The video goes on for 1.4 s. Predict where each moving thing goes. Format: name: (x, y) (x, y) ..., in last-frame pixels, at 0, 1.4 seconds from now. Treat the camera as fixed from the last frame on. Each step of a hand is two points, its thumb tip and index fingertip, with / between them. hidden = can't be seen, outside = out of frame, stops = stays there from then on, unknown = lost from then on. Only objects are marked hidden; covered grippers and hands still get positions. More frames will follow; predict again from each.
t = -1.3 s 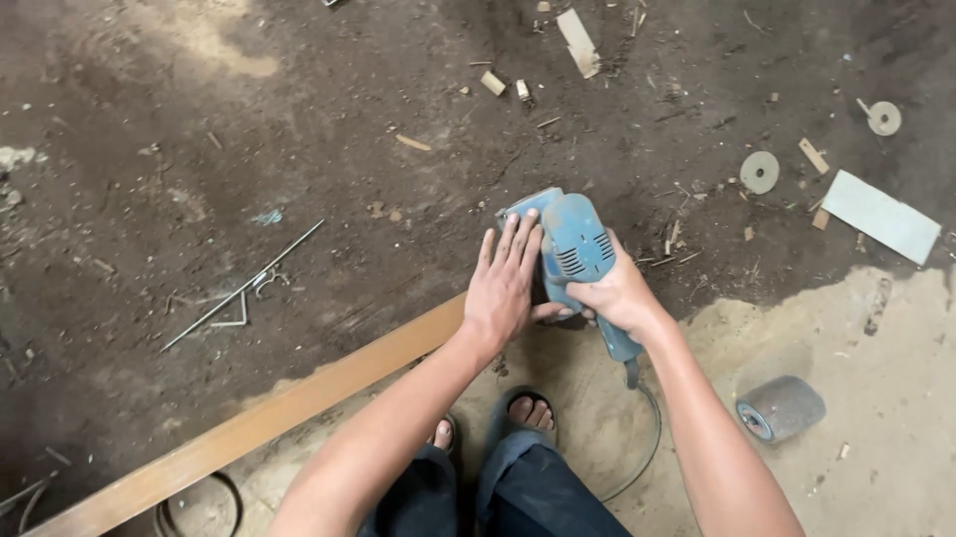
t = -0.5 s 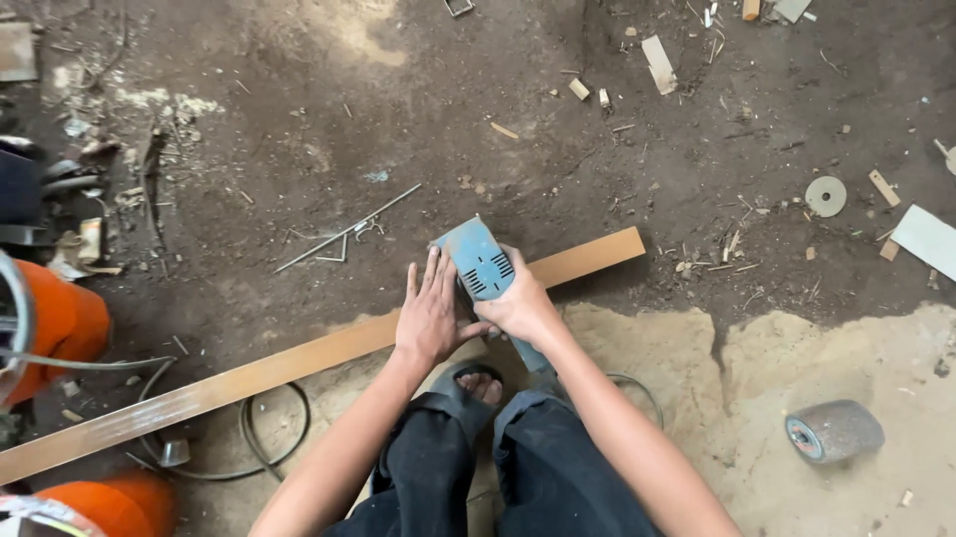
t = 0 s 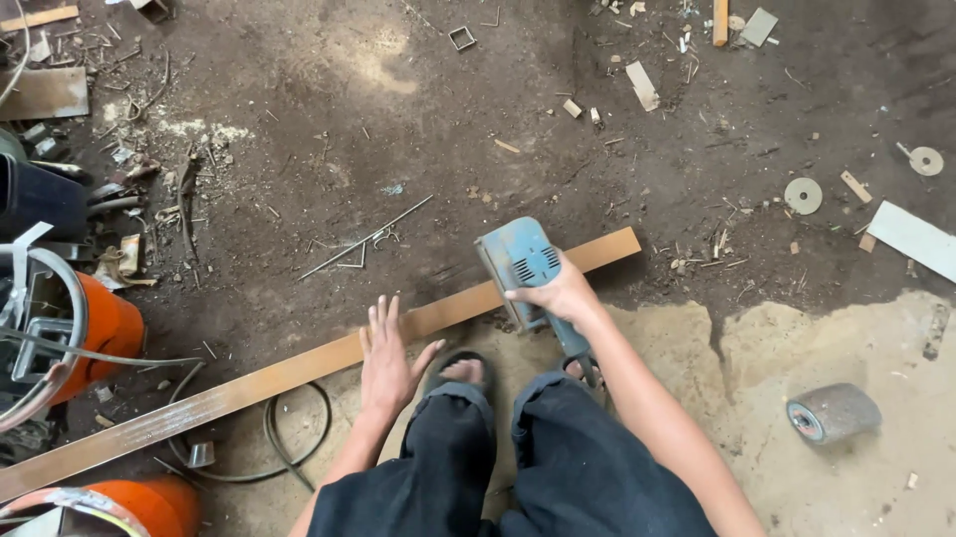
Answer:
left hand: (444, 340)/(394, 296) (421, 373)/(390, 328)
right hand: (512, 292)/(540, 248) (531, 288)/(560, 250)

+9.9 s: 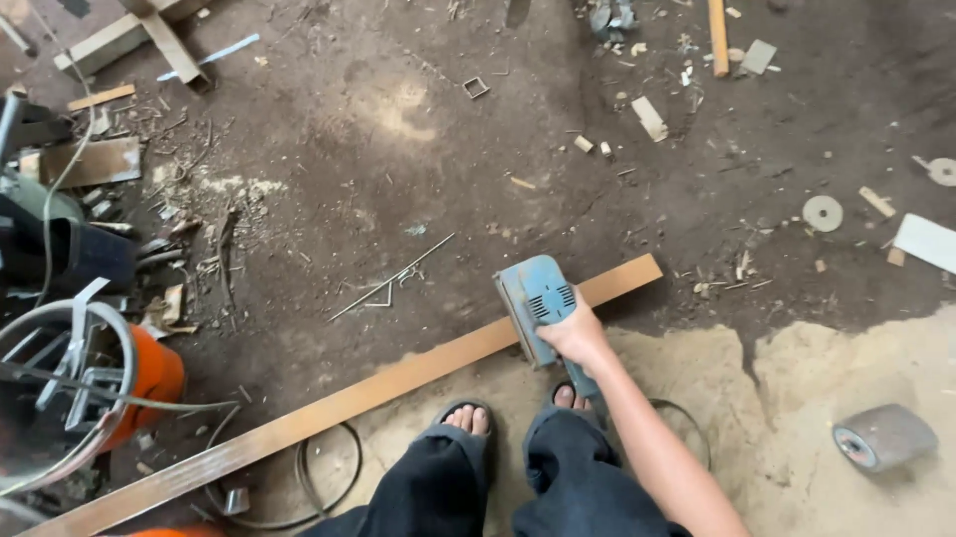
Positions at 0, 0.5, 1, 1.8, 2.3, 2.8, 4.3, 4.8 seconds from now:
blue electric sander: (544, 310) (549, 298) (586, 287) (533, 282) (526, 290) (535, 300) (520, 300) (518, 301)
right hand: (542, 329)/(555, 291) (549, 315)/(561, 285) (583, 312)/(611, 271) (545, 314)/(546, 283) (531, 316)/(540, 295) (547, 345)/(560, 357) (535, 342)/(549, 353) (532, 341)/(545, 353)

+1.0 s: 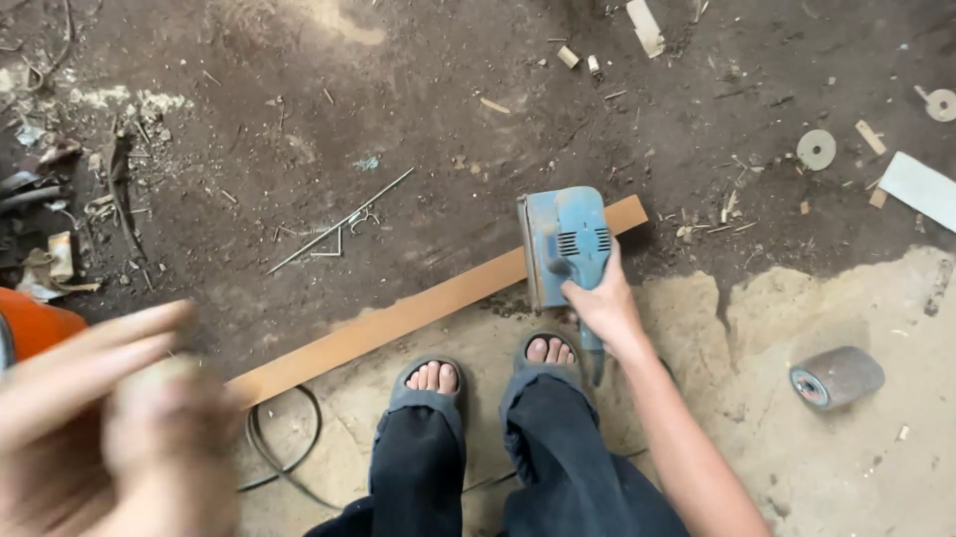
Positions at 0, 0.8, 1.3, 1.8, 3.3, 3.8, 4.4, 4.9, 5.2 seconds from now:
blue electric sander: (571, 254) (509, 243) (501, 252) (510, 263) (493, 264) (492, 265) (503, 272) (510, 221) (563, 207)
left hand: (209, 409)/(160, 331) (501, 283)/(490, 207) (497, 291)/(482, 221) (509, 296)/(493, 233) (497, 295)/(480, 239) (501, 294)/(480, 237) (511, 307)/(491, 248) (513, 258)/(498, 197) (568, 242)/(552, 180)
right hand: (568, 284)/(600, 233) (523, 282)/(523, 242) (507, 286)/(517, 257) (524, 315)/(537, 328) (511, 314)/(526, 326) (507, 313)/(521, 327) (520, 321)/(533, 333) (522, 267)/(535, 278) (575, 267)/(596, 269)

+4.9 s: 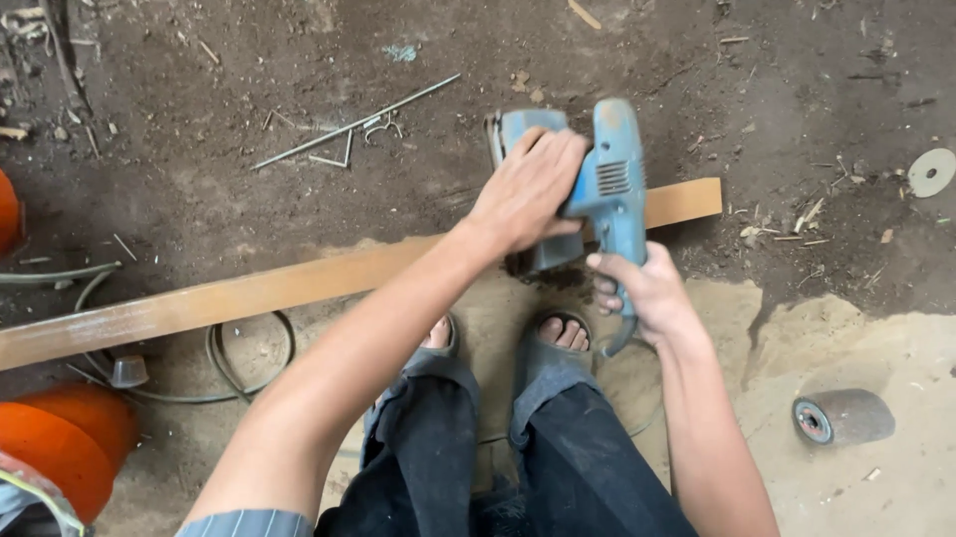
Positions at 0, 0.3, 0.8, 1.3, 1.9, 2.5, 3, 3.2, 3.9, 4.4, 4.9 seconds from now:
blue electric sander: (589, 188) (665, 190) (530, 246) (585, 224) (515, 245) (642, 203) (577, 236) (608, 227) (604, 240) (580, 243) (569, 243)
left hand: (573, 231)/(583, 153) (651, 233)/(666, 151) (539, 291)/(516, 207) (579, 271)/(574, 187) (554, 287)/(532, 196) (635, 251)/(644, 148) (591, 293)/(592, 203) (607, 284)/(607, 205) (594, 277)/(582, 235) (563, 273)/(548, 257) (532, 276)/(519, 256)
right hand: (589, 253)/(600, 269) (656, 271)/(681, 280) (545, 318)/(561, 328) (591, 302)/(595, 315) (543, 318)/(557, 326) (644, 284)/(653, 299) (598, 308)/(599, 318) (635, 303)/(629, 310) (618, 316)/(619, 320) (564, 317)/(591, 315) (575, 325)/(586, 318)

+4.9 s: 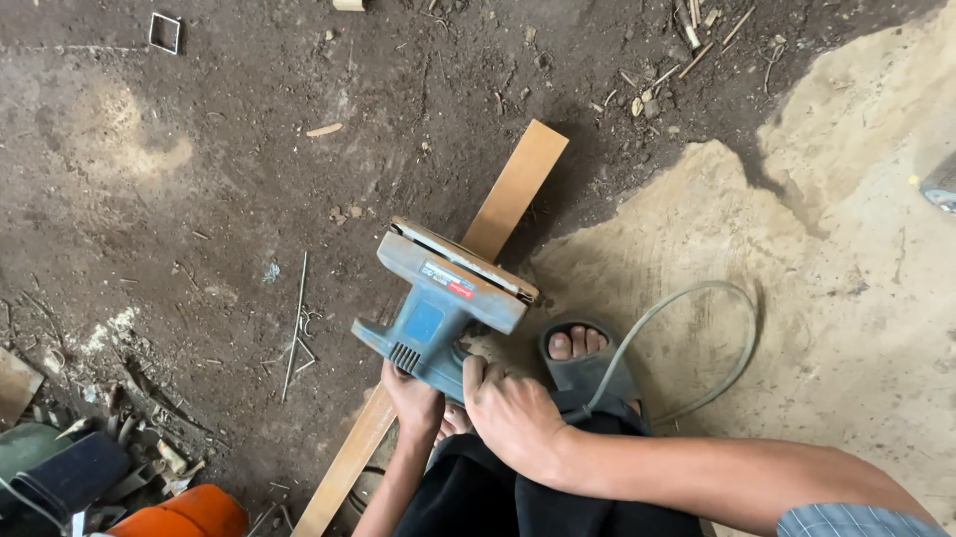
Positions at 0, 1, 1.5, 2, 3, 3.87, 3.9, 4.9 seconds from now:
blue electric sander: (439, 313) (461, 289) (443, 274) (435, 271) (475, 287) stops
left hand: (444, 354)/(423, 348) (448, 347)/(355, 316) (468, 354)/(385, 308) (418, 350)/(374, 305) (482, 321)/(430, 284) (490, 331)/(419, 274) (492, 329)/(420, 274) (495, 333)/(430, 279)
right hand: (481, 384)/(482, 373) (477, 399)/(498, 324) (478, 360)/(501, 341) (446, 367)/(463, 341) (488, 343)/(517, 368) (487, 340)/(523, 364) (488, 341)/(523, 365) (490, 346)/(527, 370)

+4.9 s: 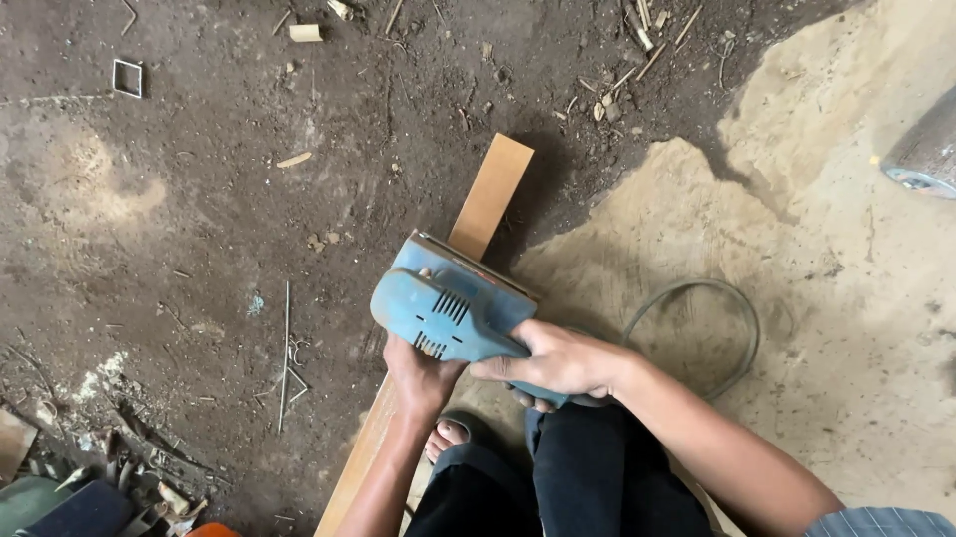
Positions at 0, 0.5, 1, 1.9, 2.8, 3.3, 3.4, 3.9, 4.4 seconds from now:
blue electric sander: (451, 310) (466, 296) (466, 286) (469, 269) (486, 256) (484, 258) (488, 239) (491, 235) (506, 218)
left hand: (479, 347)/(409, 300) (491, 344)/(433, 309) (492, 333)/(442, 314) (495, 318)/(446, 292) (509, 299)/(460, 273) (504, 303)/(457, 275) (509, 290)/(460, 257) (511, 284)/(463, 256) (522, 261)/(473, 225)
right hand: (464, 367)/(505, 386) (478, 348)/(520, 374) (476, 334)/(517, 360) (477, 313)/(519, 343) (493, 295)/(532, 331) (494, 300)/(533, 335) (499, 281)/(538, 317) (514, 280)/(540, 309) (516, 250)/(550, 293)

